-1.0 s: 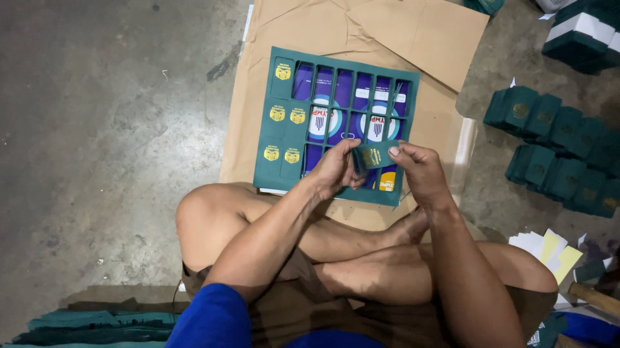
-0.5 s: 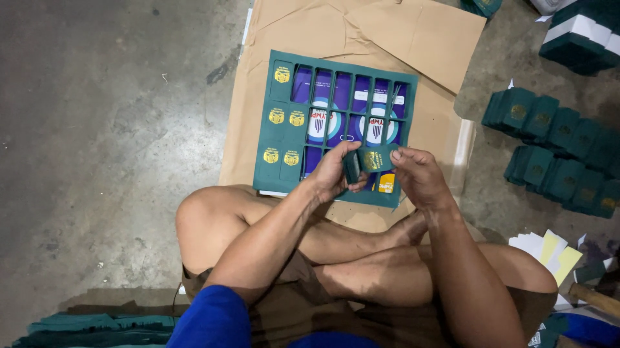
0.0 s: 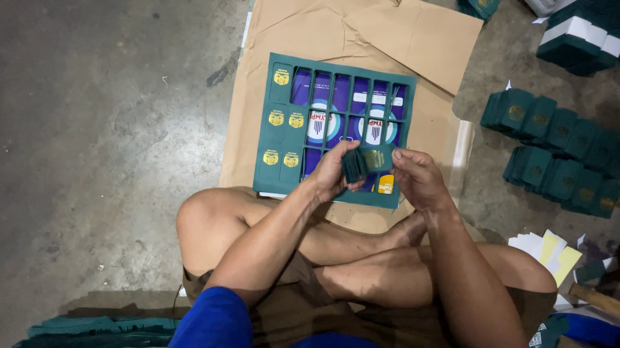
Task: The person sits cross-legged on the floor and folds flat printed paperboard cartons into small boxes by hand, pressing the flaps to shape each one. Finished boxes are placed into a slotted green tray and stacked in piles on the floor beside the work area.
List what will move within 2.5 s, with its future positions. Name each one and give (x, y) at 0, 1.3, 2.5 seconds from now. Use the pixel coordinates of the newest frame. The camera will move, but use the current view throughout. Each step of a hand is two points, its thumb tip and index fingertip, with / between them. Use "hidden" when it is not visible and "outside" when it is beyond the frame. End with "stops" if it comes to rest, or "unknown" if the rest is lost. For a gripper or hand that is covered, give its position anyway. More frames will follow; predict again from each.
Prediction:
left hand: (356, 139)/(365, 165) (351, 140)/(356, 151) (353, 144)/(362, 156)
right hand: (398, 154)/(385, 159) (371, 168)/(368, 156) (394, 159)/(387, 162)

